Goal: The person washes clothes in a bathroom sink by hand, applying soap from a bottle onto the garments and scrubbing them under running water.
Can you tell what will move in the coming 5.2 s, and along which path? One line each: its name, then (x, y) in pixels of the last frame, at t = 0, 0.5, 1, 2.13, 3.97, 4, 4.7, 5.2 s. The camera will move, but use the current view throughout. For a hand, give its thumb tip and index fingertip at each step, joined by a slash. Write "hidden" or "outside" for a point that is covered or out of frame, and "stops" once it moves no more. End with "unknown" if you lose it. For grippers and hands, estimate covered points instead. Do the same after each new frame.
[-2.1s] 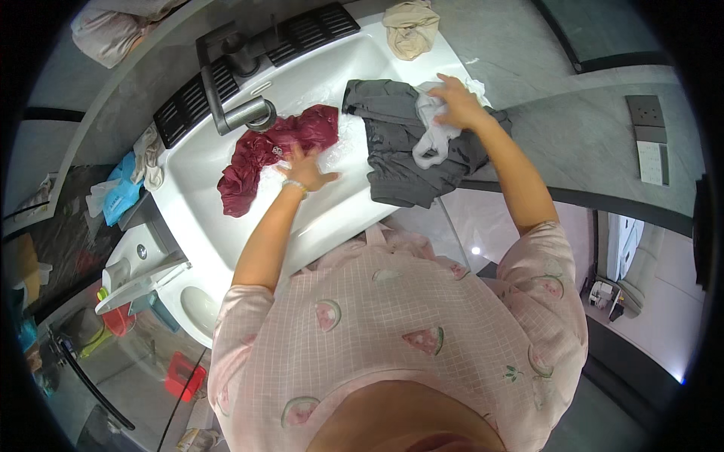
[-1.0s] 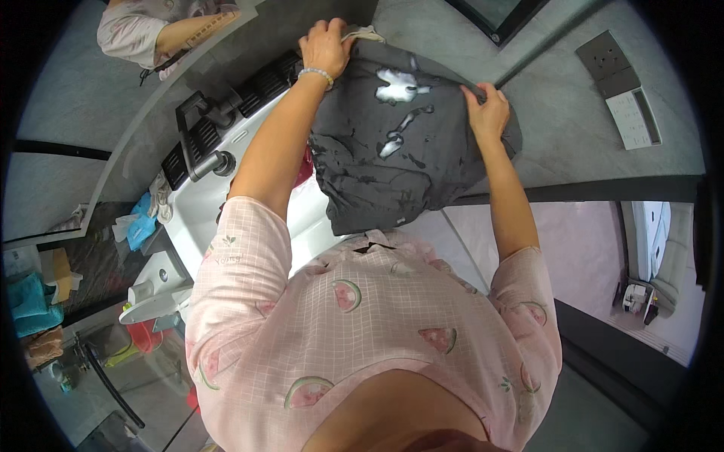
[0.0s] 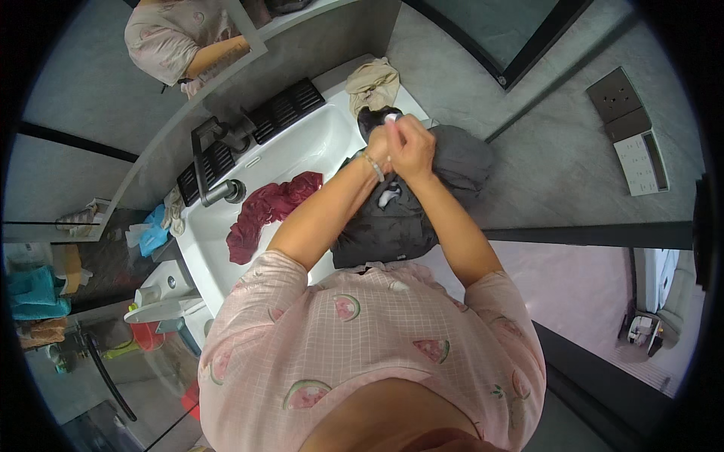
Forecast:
dark gray shorts: (402, 203) (396, 193) (390, 186) (372, 212) (380, 193) (379, 192) (384, 189) (381, 195)
white foam pump bottle: hidden hidden hidden hidden (403, 197) (403, 197) (416, 188) (403, 207)
left hand: (395, 120)/(405, 127) (370, 117)/(381, 124) (344, 132)/(337, 117) (381, 125)/(397, 125) (361, 131)/(381, 135) stops
right hand: (395, 115)/(402, 119) (373, 116)/(375, 121) (445, 173)/(458, 127) (378, 120)/(386, 120) (390, 177)/(401, 149) (390, 174)/(400, 148) (405, 167)/(419, 144) (389, 190)/(402, 169)

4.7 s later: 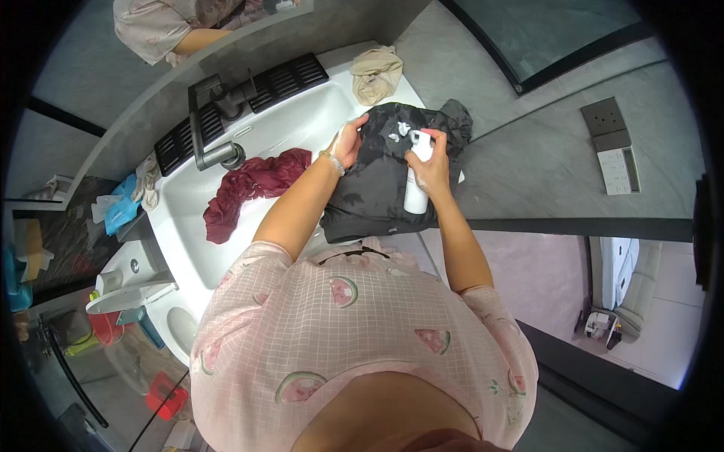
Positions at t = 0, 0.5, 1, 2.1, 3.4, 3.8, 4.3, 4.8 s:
dark gray shorts: (382, 172) (378, 177) (379, 181) (396, 174) (365, 201) (365, 182) (392, 165) (388, 158)
white foam pump bottle: (417, 173) (406, 189) (411, 208) outside hidden hidden hidden hidden
left hand: (369, 114)/(385, 121) (368, 118)/(385, 124) (365, 119)/(380, 125) (370, 120)/(377, 126) (371, 116)/(378, 124) (347, 134)/(340, 123) (383, 124)/(375, 129) (352, 103)/(366, 108)
right hand: (410, 152)/(424, 133) (394, 171)/(409, 154) (396, 194)/(405, 173) outside (370, 112)/(375, 96) (425, 142)/(422, 111) (435, 108)/(434, 102) (344, 100)/(346, 109)

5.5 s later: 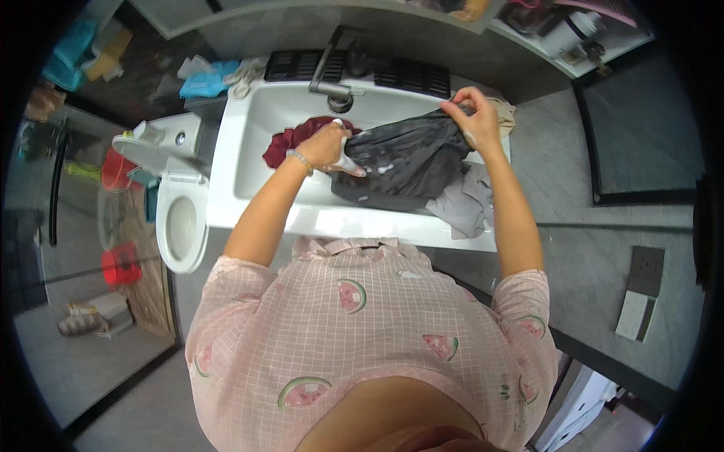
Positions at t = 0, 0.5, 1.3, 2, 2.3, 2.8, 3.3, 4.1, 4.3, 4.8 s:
dark gray shorts: (405, 162) (355, 169) (364, 153) (347, 160) (354, 153) (331, 159) (343, 141) (347, 161) stops
left hand: (356, 163)/(346, 138) (335, 122)/(347, 135) (343, 138)/(322, 116) (355, 166)/(342, 137) (340, 136)/(335, 128) (345, 133)/(357, 134) (348, 138)/(343, 116) (361, 122)/(365, 126) (373, 128)/(376, 129) (346, 141)/(340, 140)
right hand: (444, 100)/(458, 100) (396, 148)/(404, 138) (394, 120)/(405, 103) (356, 150)/(360, 136) (396, 136)/(400, 134) (339, 120)/(343, 130) (416, 105)/(429, 105) (354, 118)/(349, 118) (355, 138)/(360, 131) (377, 152)/(386, 141)

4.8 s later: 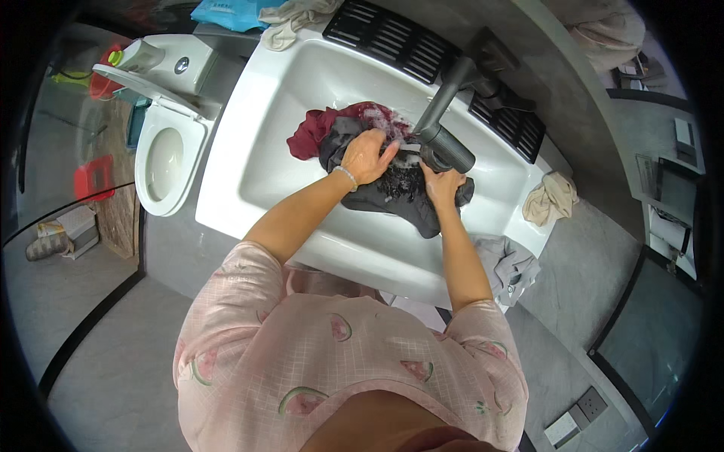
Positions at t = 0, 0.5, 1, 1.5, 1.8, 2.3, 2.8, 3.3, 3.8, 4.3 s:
dark gray shorts: (396, 183) (422, 193) (379, 174) (384, 167) (393, 183) (381, 173) (381, 181) (401, 175) stops
left hand: (392, 143)/(383, 136) (392, 147)/(386, 151) (387, 157)/(381, 123) (372, 125)/(351, 115) (373, 137)/(375, 137) (385, 154)/(375, 118) (379, 122)/(383, 123) (403, 118)/(404, 122) (415, 168)/(406, 142) (302, 195)/(299, 164)
right hand: (420, 164)/(434, 154) (387, 132)/(387, 136) (393, 152)/(404, 129) (411, 147)/(425, 137) (358, 142)/(371, 138) (393, 153)/(401, 130) (392, 138)/(390, 133) (505, 112)/(505, 107) (529, 160)/(518, 120) (425, 198)/(429, 174)

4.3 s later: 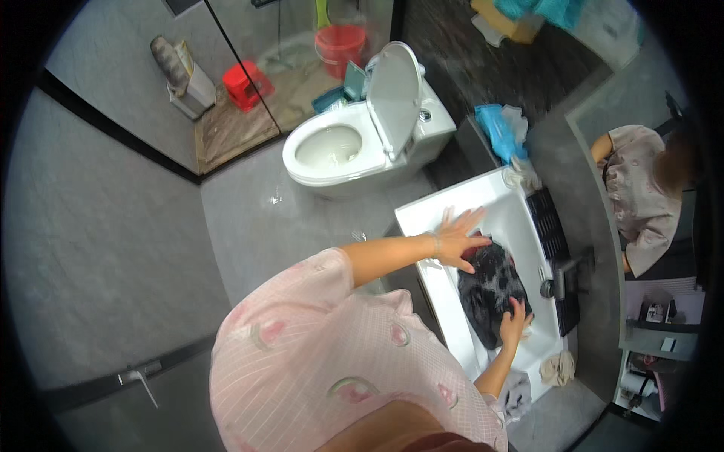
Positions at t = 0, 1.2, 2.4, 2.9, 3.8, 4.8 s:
white detergent bottle: hidden (415, 71) (509, 322) (537, 328) (533, 307) (534, 296)
lime green bottle cap: hidden (405, 62) (507, 293) (532, 302) (521, 287) (452, 183)
left hand: (467, 253)/(478, 236) (240, 240)/(240, 248) (491, 285)/(504, 284) (520, 285)/(522, 288) (501, 292)/(521, 294) (472, 226)/(480, 199)
right hand: (504, 312)/(513, 299) (414, 98)/(424, 90) (475, 325)/(493, 329) (498, 324)/(512, 325) (504, 322)/(518, 325) (511, 320)/(525, 321)

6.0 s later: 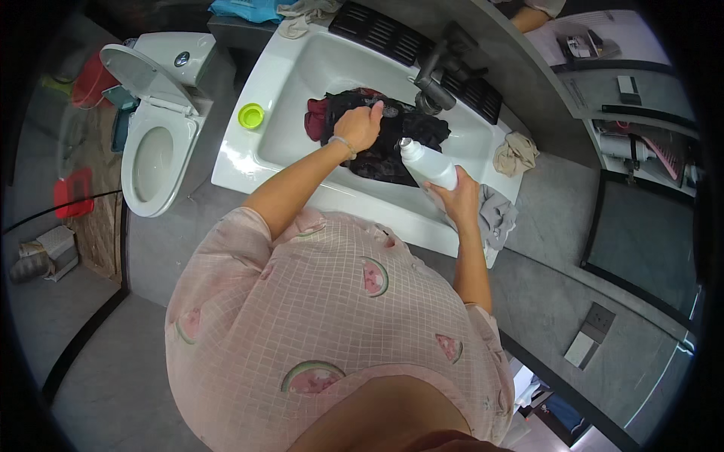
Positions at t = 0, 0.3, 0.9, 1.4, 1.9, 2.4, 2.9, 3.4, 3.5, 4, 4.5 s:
white detergent bottle: (430, 165) (440, 159) (466, 146) (481, 145) (468, 152) (467, 149) (479, 154) (477, 159) (474, 152) (461, 180) (429, 182)
small white bottle stopper: (377, 106) (347, 118) (334, 141) (337, 142) (337, 144) (338, 142) (339, 147) (339, 147) (340, 143) (352, 132) (412, 128)
left hand: (384, 109)/(374, 128) (351, 116)/(340, 127) (337, 138)/(324, 156) (341, 140)/(325, 157) (343, 142)/(326, 158) (342, 141)/(326, 158) (343, 144)/(325, 160) (343, 144)/(325, 160) (344, 144)/(326, 159) (359, 135)/(352, 136) (422, 139)/(403, 132)
right hand: (426, 184)/(444, 174) (436, 175)/(458, 166) (451, 162)/(464, 142) (470, 161)/(482, 141) (455, 168)/(466, 147) (456, 170)/(467, 148) (469, 167)/(479, 149) (466, 170)/(475, 153) (465, 167)/(475, 151) (464, 187)/(471, 178) (427, 196)/(439, 181)

